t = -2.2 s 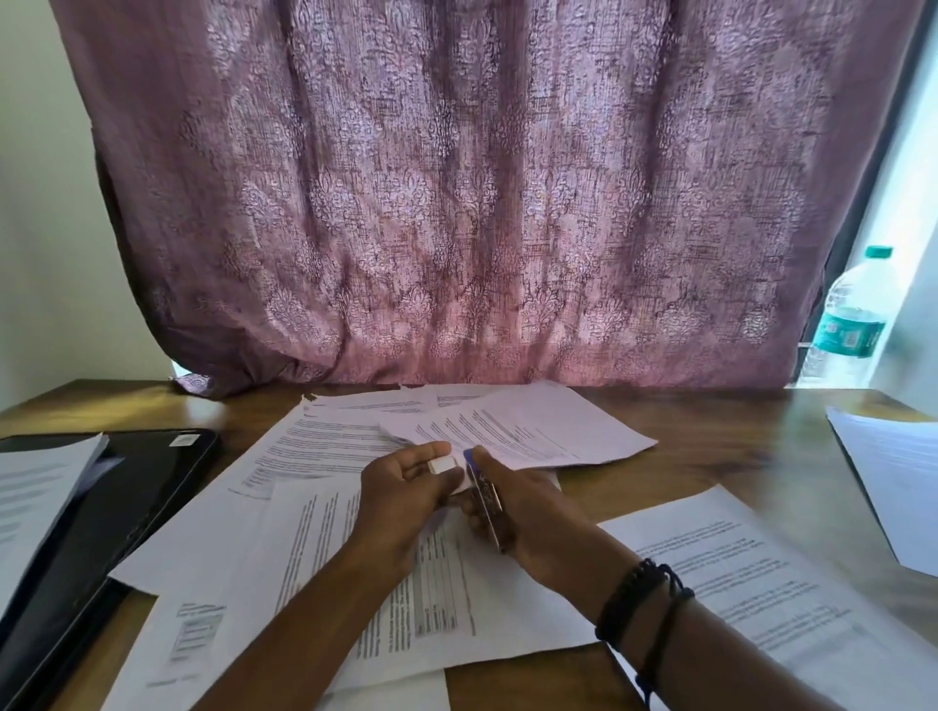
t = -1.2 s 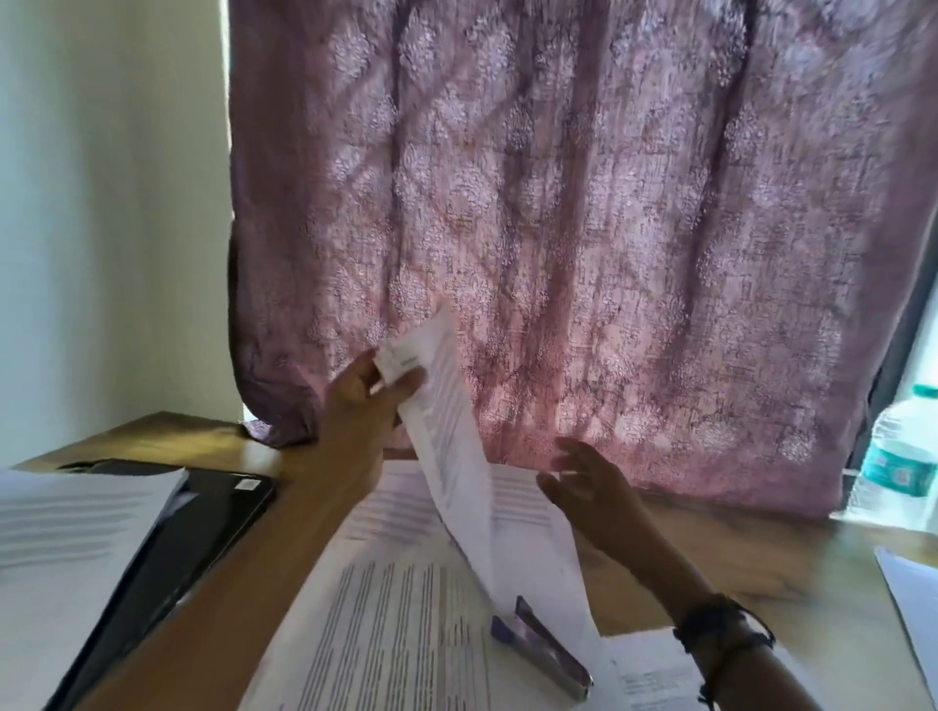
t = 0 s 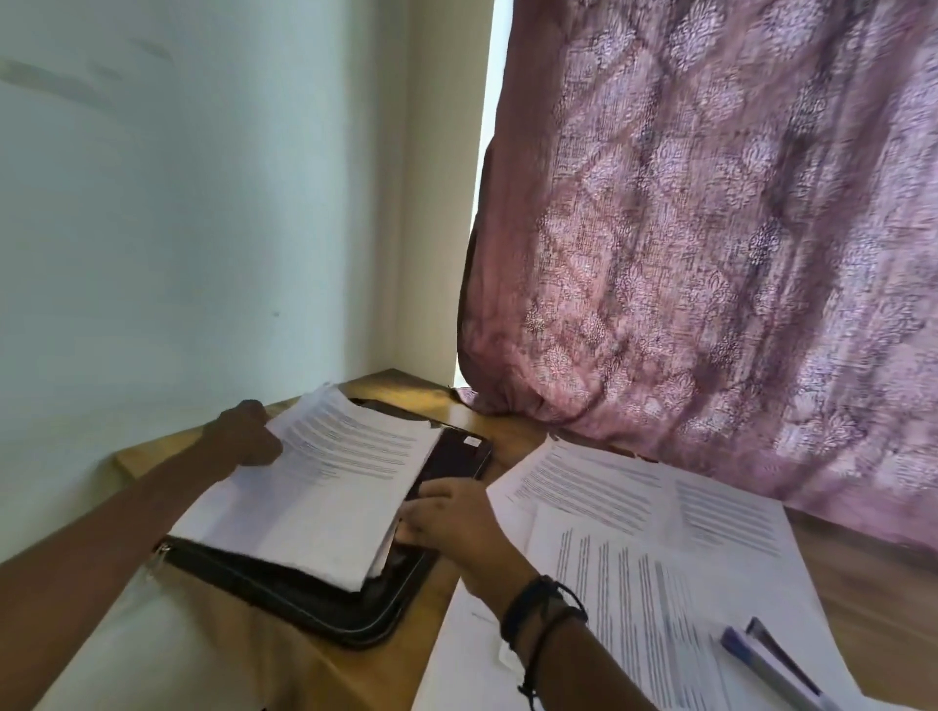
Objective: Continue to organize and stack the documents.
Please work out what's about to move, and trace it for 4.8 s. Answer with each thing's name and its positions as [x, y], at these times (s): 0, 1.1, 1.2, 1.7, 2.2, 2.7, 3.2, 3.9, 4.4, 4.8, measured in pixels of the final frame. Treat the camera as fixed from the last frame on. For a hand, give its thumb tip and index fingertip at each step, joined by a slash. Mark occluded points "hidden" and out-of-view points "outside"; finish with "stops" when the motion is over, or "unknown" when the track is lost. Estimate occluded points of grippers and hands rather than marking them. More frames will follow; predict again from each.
stapled printed document: [315, 484] [480, 459] stops
stack of printed papers: [564, 506] [593, 386] [625, 381] [662, 459] [627, 458] [579, 407] [558, 383] [601, 421] [672, 506] [699, 525]
printed paper sheet: [733, 535] [733, 535] [733, 535] [733, 535] [733, 535] [733, 535] [748, 512] outside [906, 518] hidden
left hand: [272, 461]/[257, 432] [575, 357]/[566, 348] [594, 352]/[586, 342] [613, 444]/[614, 448] [607, 422]/[601, 416] [586, 430]/[549, 401] [572, 415]/[542, 391] [620, 437]/[576, 404] [675, 486]/[653, 457] [683, 479]/[674, 462]
right hand: [408, 515]/[414, 505] [668, 521]/[695, 496] [728, 506]/[738, 489] [807, 516]/[783, 520] [773, 530]/[764, 515] [837, 532]/[851, 547] [779, 569]/[800, 572] outside [887, 546]/[876, 544] [829, 556]/[814, 539]

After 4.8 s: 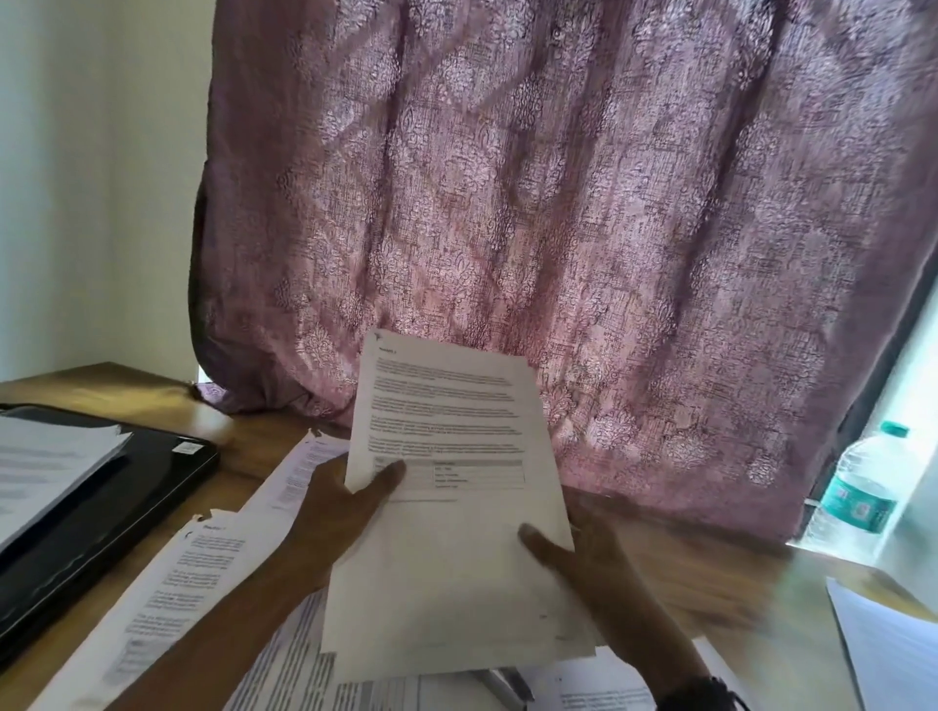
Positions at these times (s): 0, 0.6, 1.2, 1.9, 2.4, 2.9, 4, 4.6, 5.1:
stack of printed papers: [451, 506] [456, 500] [456, 485] [461, 499] [466, 492] [494, 518] [485, 521] [479, 511] [483, 531]
printed paper sheet: [601, 682] [601, 682] outside outside [686, 529] [635, 586] hidden hidden hidden
left hand: [405, 464]/[399, 446] [411, 489]/[414, 467] [408, 490]/[407, 466] [417, 493]/[412, 468] [420, 483]/[427, 459] [443, 506]/[443, 479] [435, 486]/[433, 468] [425, 480]/[428, 465] [453, 501]/[440, 477]
right hand: [521, 521]/[518, 505] [534, 522]/[518, 528] [645, 673]/[690, 640] [701, 697]/[711, 645] [759, 559]/[746, 553] [610, 548]/[585, 539] [583, 557]/[583, 569] [595, 565]/[585, 542] [600, 554]/[564, 543]

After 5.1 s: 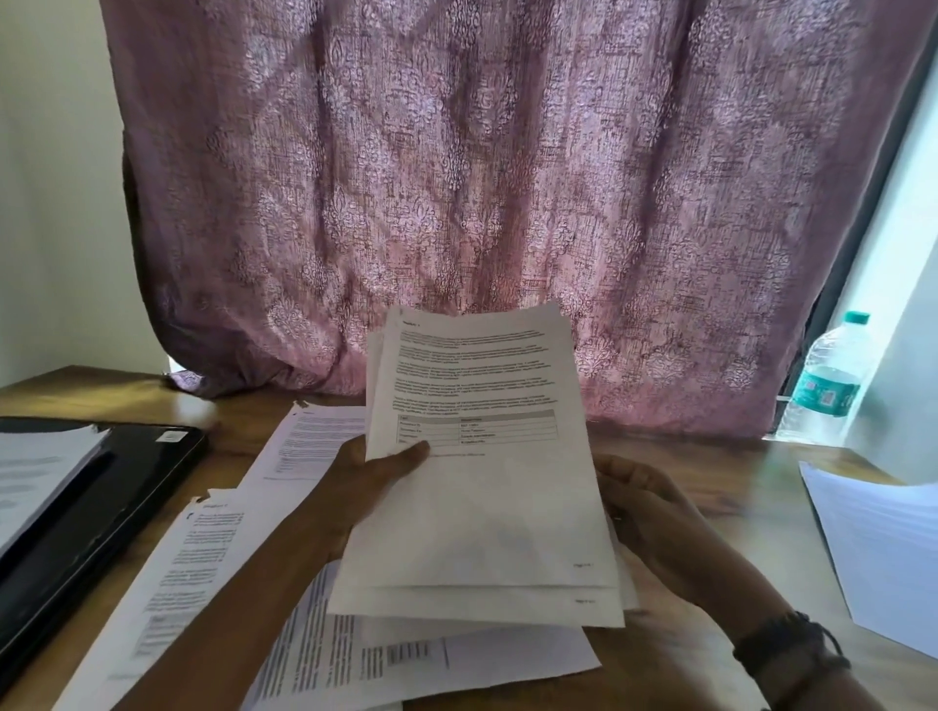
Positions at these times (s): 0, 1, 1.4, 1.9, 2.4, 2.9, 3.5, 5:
stack of printed papers: [476, 466] [469, 454] [467, 451] [466, 455] [467, 451] [470, 457] [460, 442] [477, 375]
printed paper sheet: [882, 545] [672, 506] [650, 523] [665, 509] [624, 423] hidden hidden hidden
left hand: [443, 441]/[429, 424] [422, 437]/[422, 422] [428, 434]/[424, 419] [430, 440]/[426, 414] [425, 432]/[419, 409] [428, 431]/[422, 412] [415, 429]/[416, 402] [395, 412]/[400, 390]
right hand: [589, 469]/[555, 465] [615, 521]/[632, 510] [662, 525]/[724, 510] [712, 504]/[718, 503] [639, 457]/[644, 438] [602, 439]/[552, 443] [554, 489]/[551, 464] [550, 489]/[553, 449]

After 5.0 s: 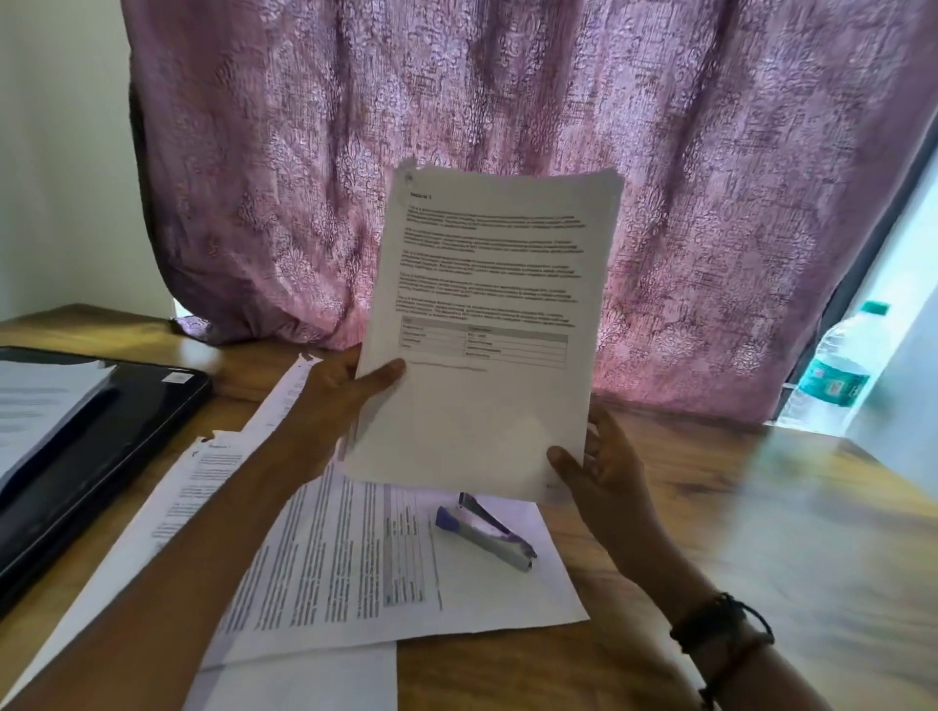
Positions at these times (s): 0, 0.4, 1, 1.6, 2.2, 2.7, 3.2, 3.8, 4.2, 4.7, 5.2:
blue and silver stapler: [487, 532] [487, 532] [534, 509] [671, 541] stops
stack of printed papers: [487, 334] [426, 403] [378, 370] [376, 357] [396, 365] [421, 397] [454, 387] [444, 384] [400, 391] [275, 311] [293, 319]
printed paper sheet: [388, 557] [388, 557] [388, 557] [397, 549] [447, 564] [528, 357] hidden hidden hidden hidden hidden
printed paper sheet: [278, 667] [278, 667] [278, 667] [278, 667] [278, 667] [278, 667] [278, 667] [278, 667] [278, 667] [278, 667] [424, 515]
right hand: [551, 453]/[558, 414] [509, 478]/[504, 450] [513, 507]/[537, 441] [477, 492]/[482, 434] [515, 487]/[552, 483] [544, 418]/[556, 386] [548, 451]/[546, 434] [508, 434]/[522, 382] [473, 426]/[487, 397] [323, 588]/[308, 508] [468, 484]/[482, 430]

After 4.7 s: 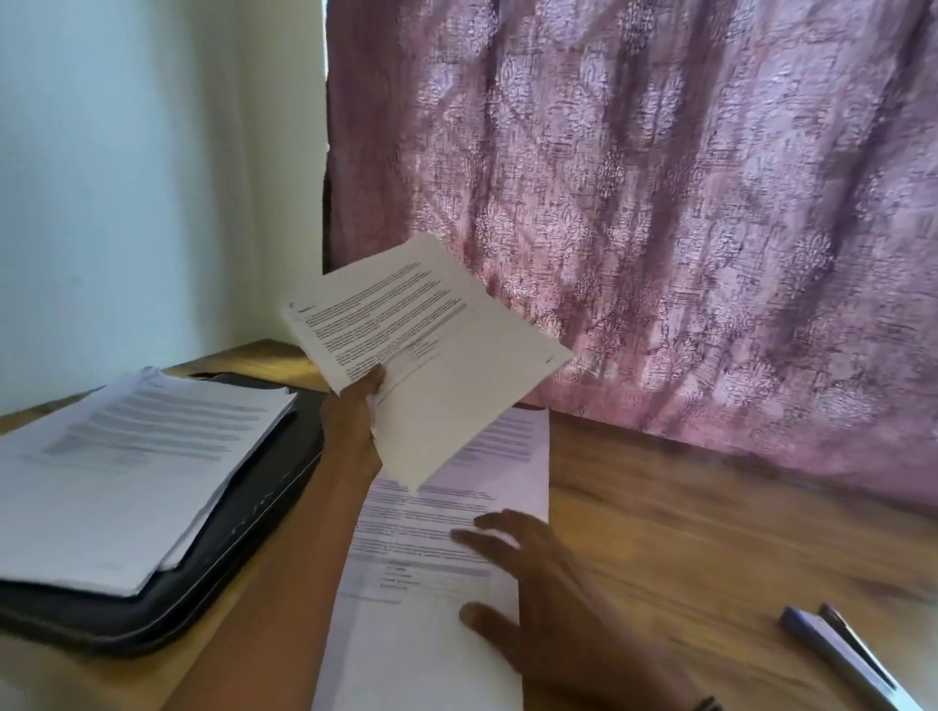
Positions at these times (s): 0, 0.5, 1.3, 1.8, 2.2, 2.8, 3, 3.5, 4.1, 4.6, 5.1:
stack of printed papers: [422, 355] [437, 363] [503, 450] [573, 501] [546, 472] [508, 433] [512, 438] [527, 463] [559, 425] [611, 380] [591, 378]
printed paper sheet: [425, 586] [549, 564] [624, 530] hidden hidden hidden hidden hidden hidden hidden hidden
printed paper sheet: [491, 454] [491, 454] [491, 454] [491, 454] [510, 498] [539, 563] [561, 571] [653, 441] hidden hidden hidden
left hand: [391, 364]/[382, 356] [397, 383]/[413, 374] [476, 416]/[458, 411] [527, 460]/[527, 438] unknown
right hand: [458, 618]/[448, 539] [592, 538]/[608, 483] [652, 486]/[657, 479] [645, 484]/[617, 485] unknown

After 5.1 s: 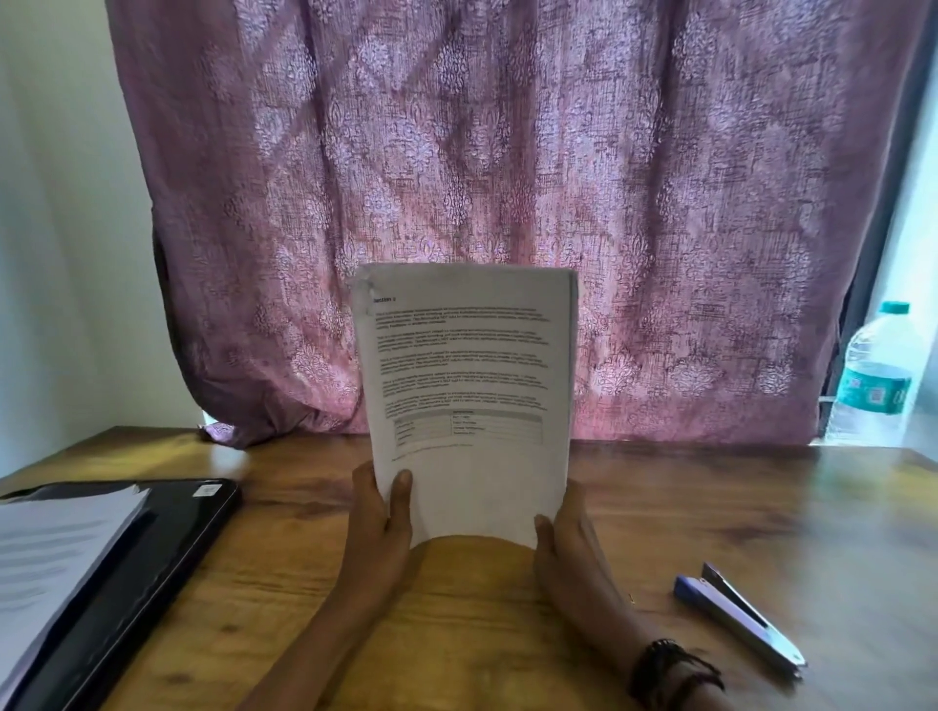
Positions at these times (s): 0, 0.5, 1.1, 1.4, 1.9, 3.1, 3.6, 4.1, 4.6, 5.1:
stack of printed papers: [469, 403] [462, 405] [469, 436] [474, 451] [478, 424] [467, 500] [442, 483] [462, 417] [472, 434] [446, 464]
left hand: [408, 471]/[403, 452] [407, 474]/[410, 447] [443, 482]/[440, 461] [351, 457]/[354, 438] [362, 468]/[365, 447] [361, 512]/[370, 509] [341, 513]/[334, 526] [359, 458]/[372, 471] [367, 477]/[376, 461] [342, 497]/[340, 485]
right hand: [538, 517]/[540, 483] [537, 522]/[535, 478] [526, 489]/[529, 464] [579, 475]/[573, 440] [596, 449]/[602, 435] [586, 512]/[573, 512] [578, 521]/[569, 532] [580, 486]/[583, 472] [589, 506]/[594, 511] [593, 539]/[569, 503]

